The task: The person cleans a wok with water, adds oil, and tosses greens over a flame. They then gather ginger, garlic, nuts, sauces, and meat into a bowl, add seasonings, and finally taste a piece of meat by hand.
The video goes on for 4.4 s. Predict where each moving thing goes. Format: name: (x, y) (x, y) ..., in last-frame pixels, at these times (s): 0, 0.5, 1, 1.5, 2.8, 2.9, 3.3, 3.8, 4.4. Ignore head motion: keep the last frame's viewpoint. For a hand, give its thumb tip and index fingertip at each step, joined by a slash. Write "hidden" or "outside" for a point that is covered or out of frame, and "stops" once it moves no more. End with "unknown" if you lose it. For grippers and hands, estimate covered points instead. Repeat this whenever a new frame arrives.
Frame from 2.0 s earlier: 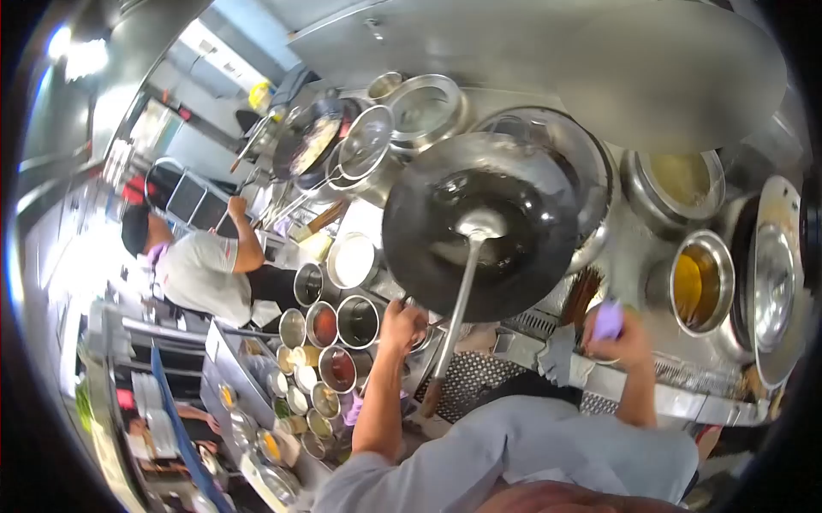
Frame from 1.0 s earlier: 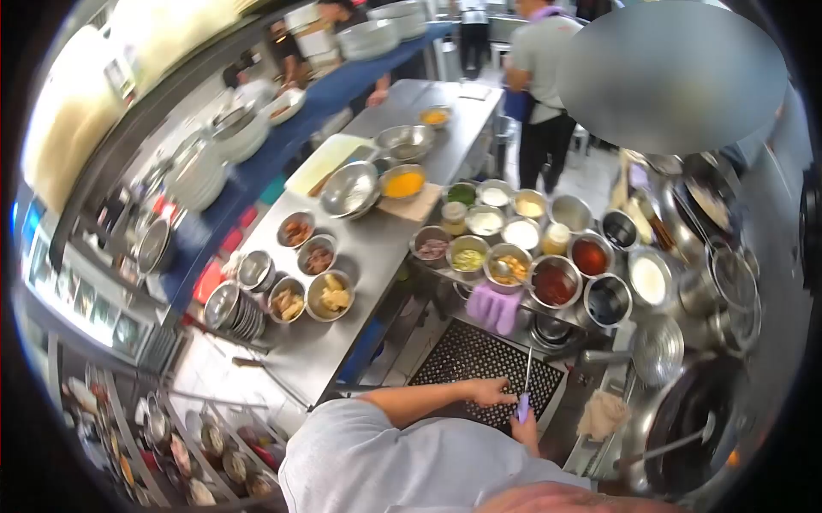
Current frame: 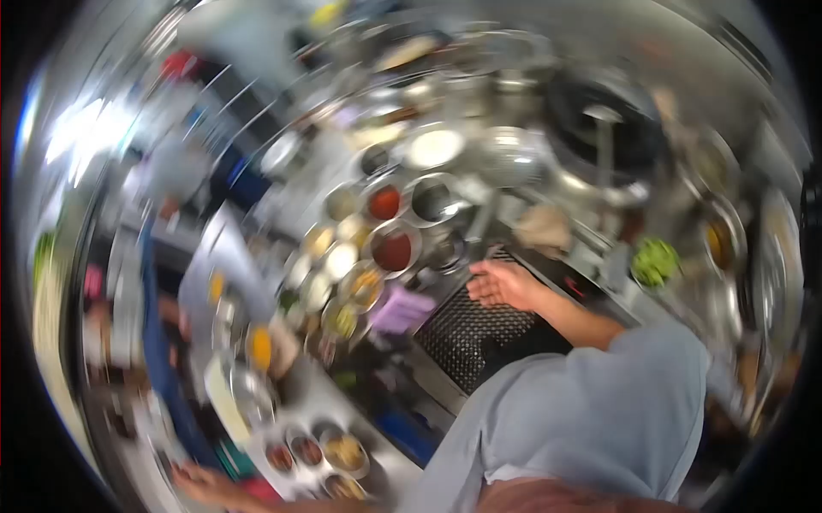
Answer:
long steel ladle with wooden handle: (605, 173) (605, 173) (706, 178) (729, 166) (726, 169) (728, 165) (698, 171) (735, 187) (725, 181)
left hand: (181, 464)/(169, 459) (573, 34)/(570, 45) (591, 168)/(589, 164) (592, 166)/(590, 165) (592, 168)/(592, 166) (592, 169)/(592, 167) (591, 168)/(589, 166) (593, 165)/(595, 161) (643, 252)/(641, 250)
right hand: (489, 259)/(474, 271) (639, 198)/(641, 181) (686, 220)/(690, 222) (732, 183)/(725, 184) (726, 178)/(727, 185) (723, 173)/(722, 178) (690, 188)/(686, 190) (727, 196)/(726, 198) (713, 179)/(712, 185)

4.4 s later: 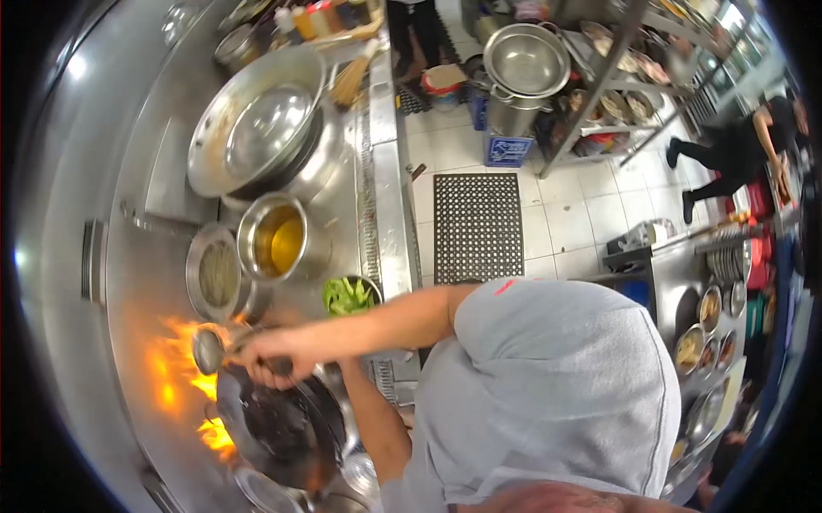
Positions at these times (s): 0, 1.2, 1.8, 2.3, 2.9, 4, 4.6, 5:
long steel ladle with wooden handle: (236, 355) (264, 348) (283, 393) (290, 399) (224, 269) hidden hidden hidden
small steel bowl: (352, 298) (267, 462) (231, 452) outside (433, 495) (663, 246) (692, 204) (682, 216)
sliced green vegetables: (348, 296) (265, 466) (284, 422) stops
left hand: (349, 322)/(348, 323) (271, 474)/(263, 476) (242, 470)/(230, 466) outside (453, 497)/(460, 497) (667, 226)/(666, 217) (692, 183)/(687, 174) (682, 195)/(677, 186)
right hand: (248, 370)/(254, 368) (322, 360)/(308, 347) (332, 390)/(312, 379) (320, 402)/(306, 397) (230, 265)/(233, 269) unknown

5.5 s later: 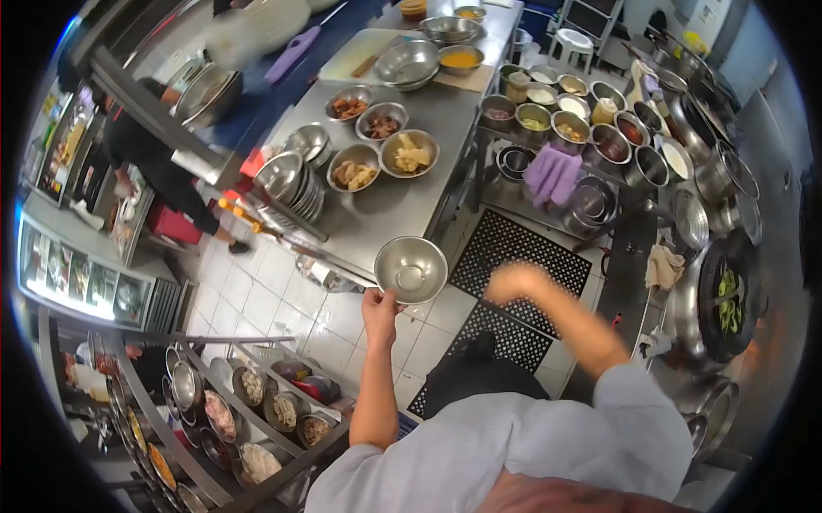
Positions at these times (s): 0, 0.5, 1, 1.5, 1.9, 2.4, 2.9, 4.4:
small steel bowl: (411, 271) (479, 235) (460, 208) (465, 136) (451, 87) stops
steel bowl of pale yellow pieces: (408, 154) (408, 154) (408, 154) (408, 154) (408, 154) (412, 158) (493, 140) (531, 130)
large steel spoon: hidden hidden hidden (589, 77) (585, 133) (579, 122) (594, 125) (583, 129)
left hand: (392, 291)/(387, 298) (459, 249)/(451, 256) (447, 215)/(440, 222) (460, 145)/(457, 147) (442, 151)/(445, 163) (416, 175)/(413, 175) (489, 161)/(482, 157) (525, 146)/(514, 142)
right hand: (491, 299)/(502, 298) (692, 291)/(659, 286) (575, 142)/(560, 140) (573, 139)/(554, 150) (596, 143)/(603, 149) (590, 122)/(589, 121) (604, 122)/(604, 119) (598, 129)/(595, 130)

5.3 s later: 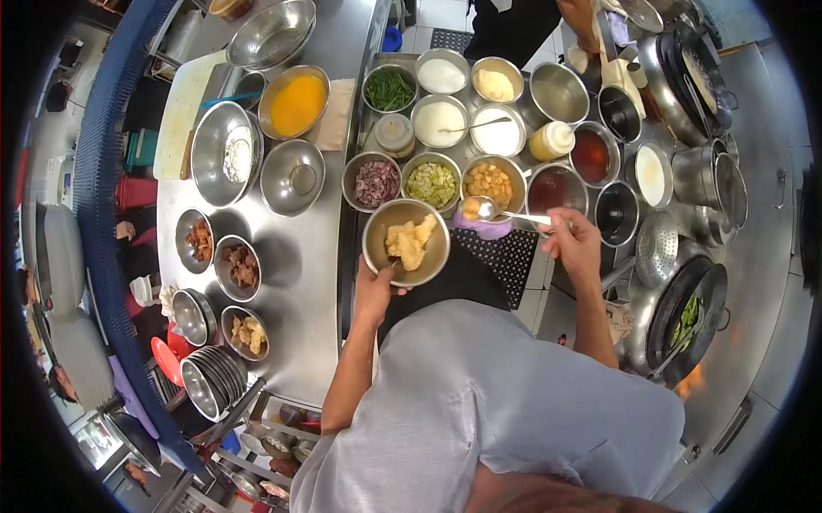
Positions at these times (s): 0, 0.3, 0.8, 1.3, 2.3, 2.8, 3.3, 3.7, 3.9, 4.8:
steel bowl of pale yellow pieces: (406, 242) (431, 229) (428, 261) (425, 255) (406, 225) (400, 229) (412, 208) (444, 175) (445, 180) (475, 148)
large steel spoon: (511, 214) (513, 197) (509, 207) stops
small thin steel spoon: (473, 126) (473, 126) (473, 126) (473, 126) (473, 126) (447, 119) (465, 114) (519, 111) (519, 118) (529, 85)
left hand: (391, 267)/(384, 247) (414, 259)/(406, 235) (435, 290)/(422, 276) (420, 286)/(411, 271) (395, 258)/(386, 237) (387, 261)/(379, 239) (401, 239)/(392, 221) (427, 208)/(419, 185) (430, 210)/(419, 187) (458, 174)/(448, 156)
right hand: (555, 216)/(548, 214) (544, 210)/(543, 201) (484, 185)/(480, 185) (468, 207)/(462, 201) (497, 138)/(506, 130) (462, 111)/(458, 112) (488, 85)/(483, 94) (541, 98)/(533, 99) (536, 107)/(530, 109) (557, 74)/(548, 76)

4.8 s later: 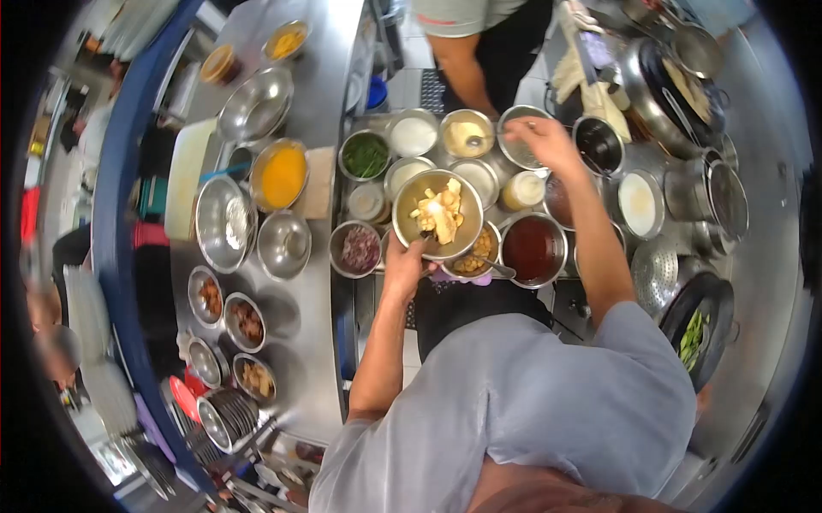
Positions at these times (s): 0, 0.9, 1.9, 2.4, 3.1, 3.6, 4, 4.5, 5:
steel bowl of pale yellow pieces: (437, 214) (425, 222) (410, 250) (309, 276) (306, 268) (344, 285) (412, 243) (376, 242) (366, 235)
small thin steel spoon: (492, 139) (470, 132) (468, 151) stops
seasoning shaker with grey lid: (367, 203) (367, 203) (367, 203) (313, 250) (328, 222) (362, 199) stops
squeeze bottle of yellow liquid: (523, 191) (523, 191) (523, 191) (523, 191) (523, 191) (523, 191) (516, 187) (458, 238) (428, 246)
left hand: (423, 240)/(416, 222) (414, 251)/(410, 232) (400, 283)/(388, 263) (322, 306)/(294, 290) (320, 298)/(297, 279) (350, 319)/(334, 297) (422, 283)/(393, 254) (393, 275)/(356, 249) (374, 272)/(350, 242)
right hand: (514, 126)/(509, 127) (483, 119)/(480, 124) (423, 190)/(412, 148) (331, 248)/(300, 232) (335, 248)/(324, 197) (413, 232)/(431, 184) (501, 202)/(531, 172) (416, 272)/(402, 241) (436, 271)/(424, 223)

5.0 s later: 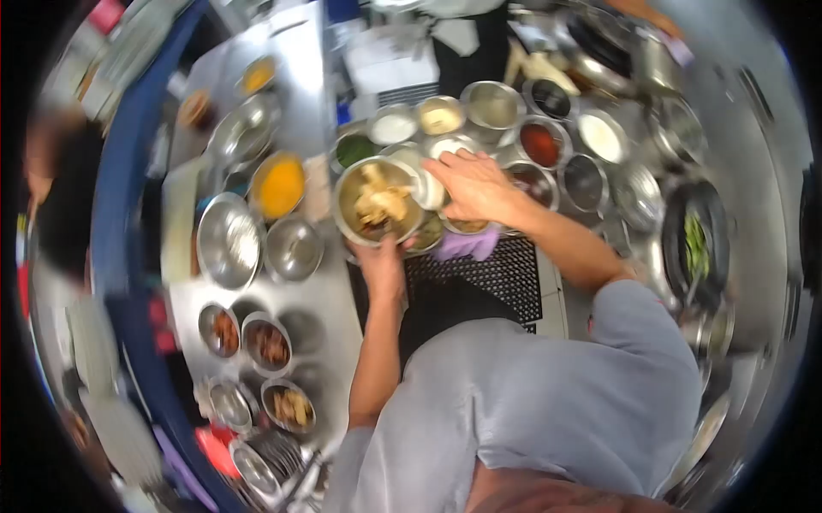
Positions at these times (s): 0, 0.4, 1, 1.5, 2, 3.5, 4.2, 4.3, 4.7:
long steel ladle with wooden handle: (691, 292) (691, 292) (691, 292) (691, 292) (691, 292) (689, 271) (608, 246) (598, 244) (598, 243)
steel bowl of pale yellow pieces: (379, 201) (448, 189) (564, 163) (558, 134) (556, 123) (553, 201) (553, 277) (554, 280) (535, 273)
squeeze bottle of yellow liquid: (439, 187) (504, 125) (501, 146) stops
sauce-stained metal spoon: hidden hidden hidden (557, 107) (573, 96) hidden hidden hidden hidden
left hand: (394, 233)/(365, 214) (442, 223)/(426, 199) (557, 184)/(540, 163) (553, 150)/(537, 132) (554, 141)/(538, 122) (549, 233)/(534, 198) (550, 311)/(533, 281) (551, 313)/(535, 284) (533, 306)/(513, 278)
right hand: (452, 207)/(432, 164) (496, 137)/(519, 109) (554, 115)/(553, 114) (572, 110)/(571, 111) (582, 104)/(581, 110) (684, 279)/(689, 274) (644, 338)/(640, 329) (637, 330)/(631, 323) (639, 311)/(636, 304)

